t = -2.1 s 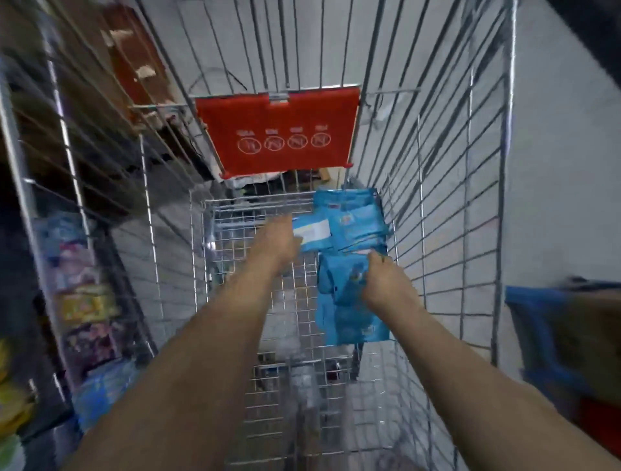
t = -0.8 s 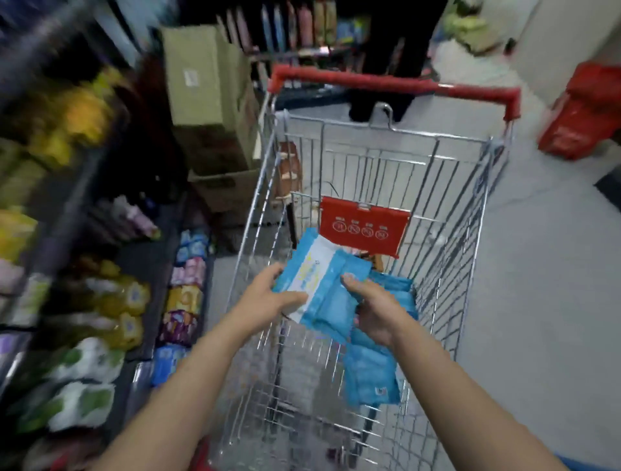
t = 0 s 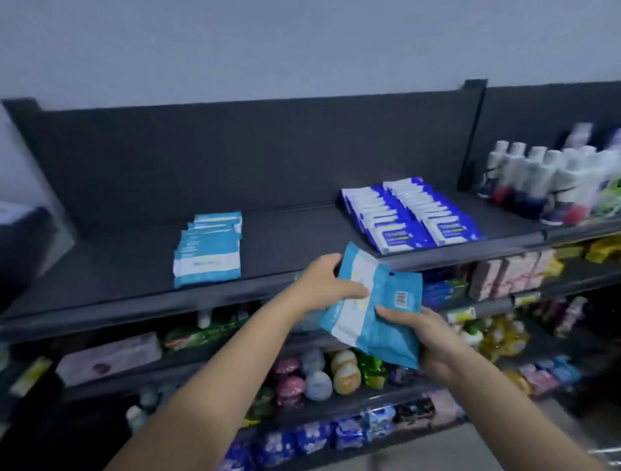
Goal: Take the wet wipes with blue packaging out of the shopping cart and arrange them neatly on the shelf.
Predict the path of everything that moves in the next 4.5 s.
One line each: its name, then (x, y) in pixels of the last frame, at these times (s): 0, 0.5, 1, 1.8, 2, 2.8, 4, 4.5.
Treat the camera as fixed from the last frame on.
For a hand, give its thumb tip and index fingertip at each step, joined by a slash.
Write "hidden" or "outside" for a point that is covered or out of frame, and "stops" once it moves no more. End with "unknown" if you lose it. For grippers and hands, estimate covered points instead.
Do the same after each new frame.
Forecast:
blue wet wipes pack: (354, 294) (140, 240) (129, 227) (150, 246) (143, 240) (149, 229) (82, 238) (82, 238)
blue wet wipes pack: (396, 317) (235, 248) (228, 251) (244, 245) (224, 255) (216, 248) (186, 239) (172, 246)
row of overlapping blue wet wipes packs: (210, 248) (210, 248) (210, 248) (210, 248) (210, 248) (204, 223) (190, 220) (190, 220)
left hand: (366, 295)/(358, 278) (174, 252)/(164, 249) (178, 255)/(158, 235) (201, 266)/(202, 245) (201, 261)/(199, 243) (196, 260)/(201, 228) (190, 243)/(192, 242) (183, 241)/(187, 226)
right hand: (376, 315)/(369, 304) (233, 250)/(240, 245) (227, 250)/(230, 249) (242, 240)/(250, 237) (221, 258)/(228, 249) (211, 249)/(220, 245) (212, 235)/(200, 242) (195, 231)/(191, 226)

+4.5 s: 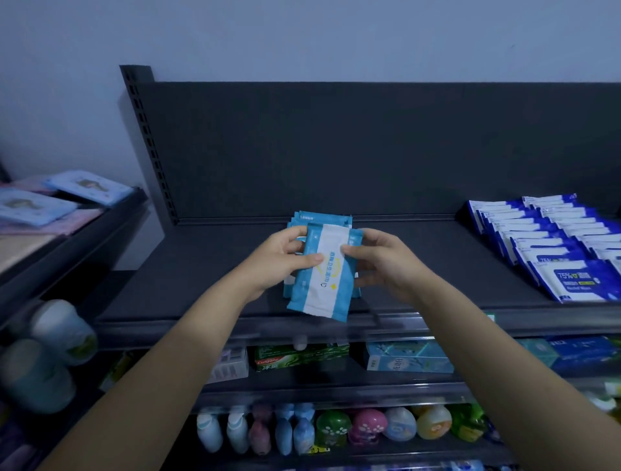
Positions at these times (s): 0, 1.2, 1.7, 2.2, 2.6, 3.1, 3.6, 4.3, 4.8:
blue wet wipes pack: (327, 271) (323, 283) (345, 291) stops
left hand: (326, 260)/(325, 238) (316, 286)/(311, 247) (509, 318)/(480, 284) outside outside outside outside outside outside
right hand: (341, 248)/(336, 240) (332, 290)/(337, 251) (563, 343)/(574, 314) outside outside outside outside outside unknown

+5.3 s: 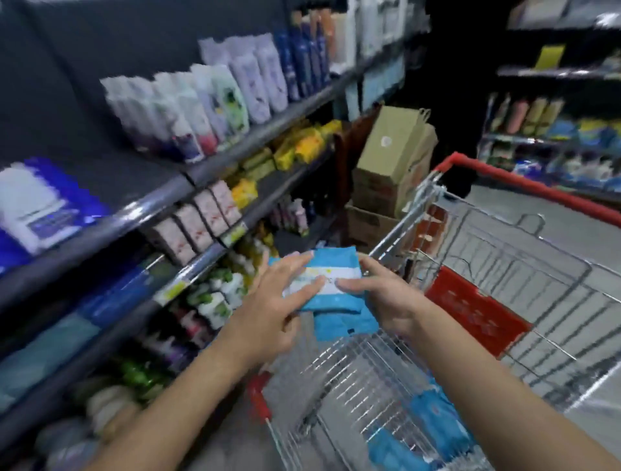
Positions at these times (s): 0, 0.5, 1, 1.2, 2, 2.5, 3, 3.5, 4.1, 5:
blue wet wipes pack: (322, 280) outside hidden hidden outside outside outside stops
blue wet wipes pack: (344, 320) outside outside outside outside stops
left hand: (294, 309)/(324, 276) outside outside outside outside outside outside outside outside outside
right hand: (340, 288)/(333, 264) outside outside outside outside outside outside outside outside outside

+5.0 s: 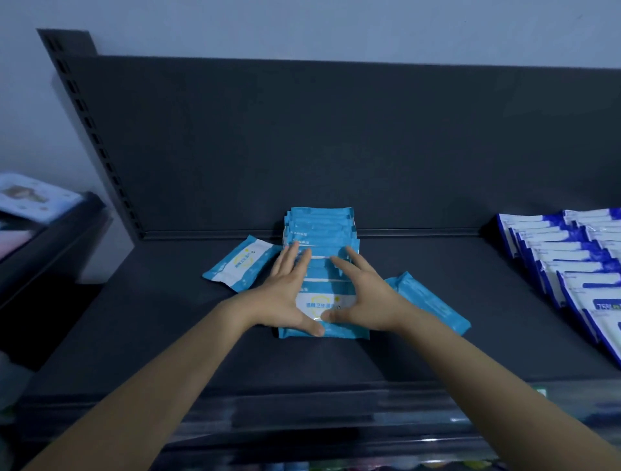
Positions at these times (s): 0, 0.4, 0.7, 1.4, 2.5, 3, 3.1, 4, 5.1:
blue wet wipes pack: (326, 275) (324, 281) (324, 285) (331, 292) (353, 291) (318, 280) (318, 280) hidden hidden
blue wet wipes pack: (324, 308) (322, 312) (328, 316) (324, 323) (351, 324) (326, 333) stops
blue wet wipes pack: (430, 304) (430, 304) (430, 304) (430, 304) (399, 297) (458, 333) (460, 334) (348, 341) (335, 369)
row of overlapping blue wet wipes packs: (321, 238) (322, 238) (322, 237) (325, 238) (329, 244) (341, 256) stops
left hand: (325, 335)/(309, 245) (307, 210)/(296, 215) (306, 214)/(316, 222) (329, 268)/(308, 235) (357, 306)/(346, 255) (410, 330)/(421, 274) (415, 333)/(420, 283) (309, 297)/(305, 277) (250, 264)/(219, 255)
right hand: (321, 317)/(332, 250) (347, 213)/(354, 226) (342, 206)/(327, 220) (348, 238)/(357, 231) (390, 297)/(404, 267) (438, 315)/(450, 299) (438, 313)/(449, 298) (345, 325)/(348, 300) (328, 310)/(326, 282)

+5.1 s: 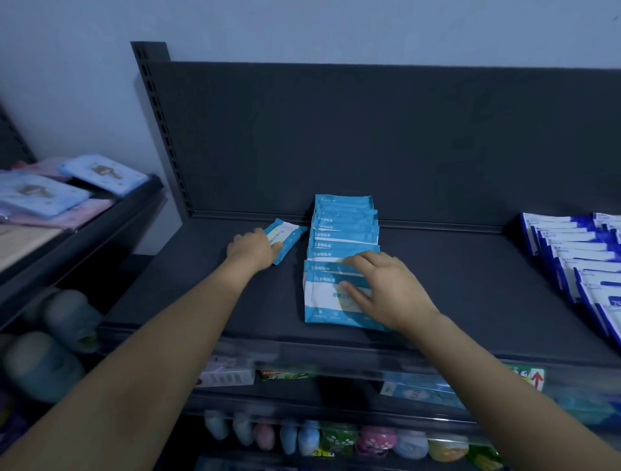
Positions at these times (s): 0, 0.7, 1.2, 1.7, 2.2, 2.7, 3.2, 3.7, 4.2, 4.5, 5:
blue wet wipes pack: (279, 238) (332, 241) (341, 315) (348, 311) (358, 284) (342, 312) (314, 307) stops
blue wet wipes pack: (340, 299) (353, 307) (353, 307) (353, 307) (353, 307) (353, 307) (353, 307) hidden hidden hidden hidden
left hand: (280, 241)/(254, 232) (335, 234)/(326, 215) (328, 316)/(329, 278) (361, 323)/(352, 286) (360, 284)/(354, 262) (327, 304)/(328, 279) (422, 325)/(394, 296) outside unknown
right hand: (343, 279)/(344, 256) (338, 242)/(340, 230) (347, 313)/(340, 282) (389, 319)/(394, 294) (374, 288)/(375, 289) (345, 313)/(347, 278) (417, 338)/(422, 307) outside unknown

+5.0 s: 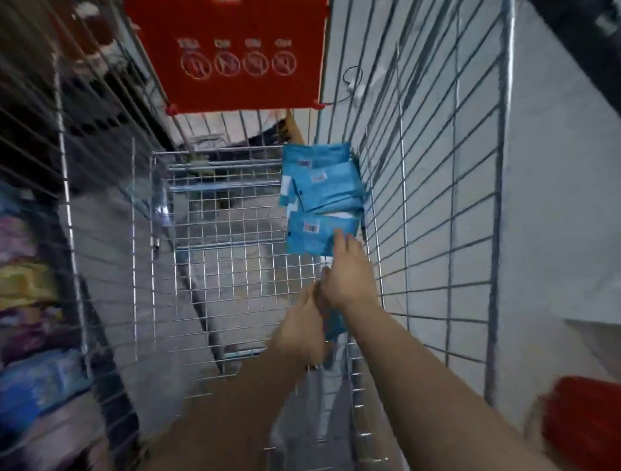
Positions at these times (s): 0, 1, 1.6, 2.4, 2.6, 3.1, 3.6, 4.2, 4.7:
blue wet wipes pack: (335, 322) (100, 197) hidden hidden hidden hidden hidden hidden hidden
blue wet wipes pack: (320, 234) (251, 158) hidden hidden hidden hidden hidden hidden hidden
left hand: (328, 328)/(327, 293) (145, 229)/(118, 178) unknown
right hand: (325, 267)/(341, 226) (233, 198)/(201, 146) unknown

